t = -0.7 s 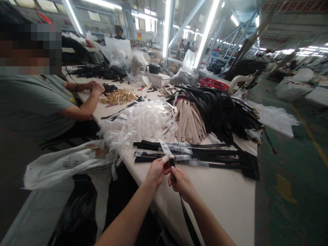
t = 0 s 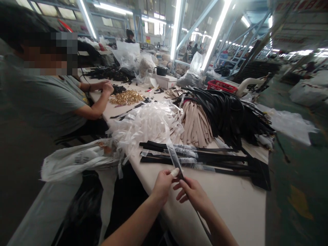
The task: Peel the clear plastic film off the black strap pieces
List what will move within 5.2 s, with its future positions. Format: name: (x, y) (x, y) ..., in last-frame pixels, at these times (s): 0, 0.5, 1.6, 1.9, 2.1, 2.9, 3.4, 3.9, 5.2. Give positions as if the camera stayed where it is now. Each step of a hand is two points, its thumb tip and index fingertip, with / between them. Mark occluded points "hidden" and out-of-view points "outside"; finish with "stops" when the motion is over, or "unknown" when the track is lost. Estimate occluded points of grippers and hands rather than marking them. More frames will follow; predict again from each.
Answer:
black strap: (197, 212) (193, 206) (197, 216) (196, 216) (196, 216) (193, 217) (188, 206) (186, 203) (182, 164)
clear plastic sleeve: (173, 154) (169, 158) (175, 160) (178, 163) (181, 169) (178, 172) (175, 156) (175, 160) (183, 160)
left hand: (178, 168)/(180, 175) (180, 177)/(181, 184) (191, 189)/(198, 198) (195, 197)/(200, 207) (192, 189)/(198, 195) (184, 184)/(190, 189) (177, 157)/(181, 158) (176, 157)/(181, 159) (186, 161)/(188, 166)
right hand: (179, 183)/(177, 188) (187, 199)/(184, 208) (199, 215)/(193, 228) (197, 216)/(190, 224) (197, 219)/(190, 230) (198, 223)/(189, 225) (184, 195)/(179, 200) (179, 184)/(176, 193) (186, 130)/(185, 132)

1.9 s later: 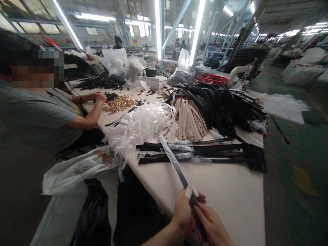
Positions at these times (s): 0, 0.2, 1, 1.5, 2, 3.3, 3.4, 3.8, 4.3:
black strap: (195, 206) (194, 206) (192, 208) (186, 198) (185, 197) (178, 159) (177, 158) (170, 155) (178, 161)
clear plastic sleeve: (173, 159) (176, 165) (174, 168) (170, 153) (171, 157) (177, 155) (177, 155) (167, 147) (173, 153)
left hand: (191, 189)/(197, 197) (187, 182)/(195, 186) (180, 178)/(187, 182) (171, 153)/(175, 154) (171, 154)/(176, 155) (179, 156)/(182, 161) (180, 159)/(183, 163) (164, 138)/(169, 140) (186, 174)/(191, 178)
right hand: (194, 206)/(190, 215) (194, 209)/(190, 221) (195, 213)/(189, 216) (181, 189)/(177, 195) (176, 179)/(174, 188) (174, 126)/(175, 129) (182, 116)/(181, 119) (173, 200)/(174, 194) (190, 189)/(188, 197)

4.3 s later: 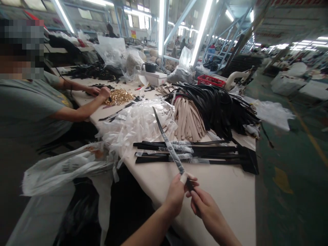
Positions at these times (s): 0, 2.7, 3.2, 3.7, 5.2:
black strap: (177, 161) (179, 144) stops
clear plastic sleeve: (173, 154) (177, 144) stops
black strap: hidden hidden (181, 177) (185, 188) (188, 206)
clear plastic sleeve: hidden (147, 133) (152, 130) (173, 135) (174, 140)
left hand: (187, 176)/(191, 180) (152, 142)/(154, 140) (154, 139)/(156, 137) (173, 150)/(171, 149) (175, 148)/(179, 151)

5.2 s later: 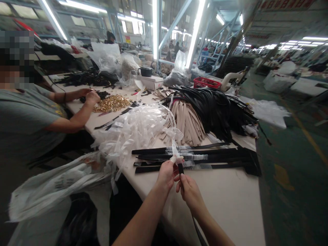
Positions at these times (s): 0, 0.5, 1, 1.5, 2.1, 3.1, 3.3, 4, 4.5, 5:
black strap: (194, 219) (194, 218) (194, 216) (187, 200) (191, 212) (195, 221) (194, 223) (198, 232) (199, 228) (193, 216)
clear plastic sleeve: (174, 146) (171, 147) (173, 147) (168, 145) hidden (177, 169) (178, 170) (176, 170) (180, 170) (180, 172)
left hand: (176, 155)/(181, 158) (179, 158)/(180, 158) (178, 156)/(181, 158) (176, 163)/(179, 166) unknown
right hand: (182, 174)/(176, 181) (184, 173)/(178, 179) (183, 171)/(177, 178) (177, 185)/(174, 192) (186, 203)/(180, 210) (191, 216)/(186, 226) (192, 218)/(187, 233) (197, 232)/outside (197, 222)/(192, 233) (192, 214)/(186, 226)

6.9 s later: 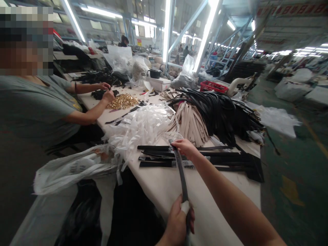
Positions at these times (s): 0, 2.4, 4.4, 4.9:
black strap: (185, 202) (178, 145) stops
clear plastic sleeve: (182, 178) (180, 151) stops
clear plastic sleeve: hidden hidden (152, 134) (159, 137)
right hand: (171, 141)/(174, 146) (213, 127)/(217, 126) unknown

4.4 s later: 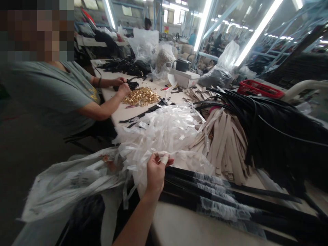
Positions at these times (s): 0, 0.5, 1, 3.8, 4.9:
black strap: hidden hidden (204, 194) outside outside
clear plastic sleeve: (177, 156) (187, 162) (197, 167) (215, 204) (206, 193)

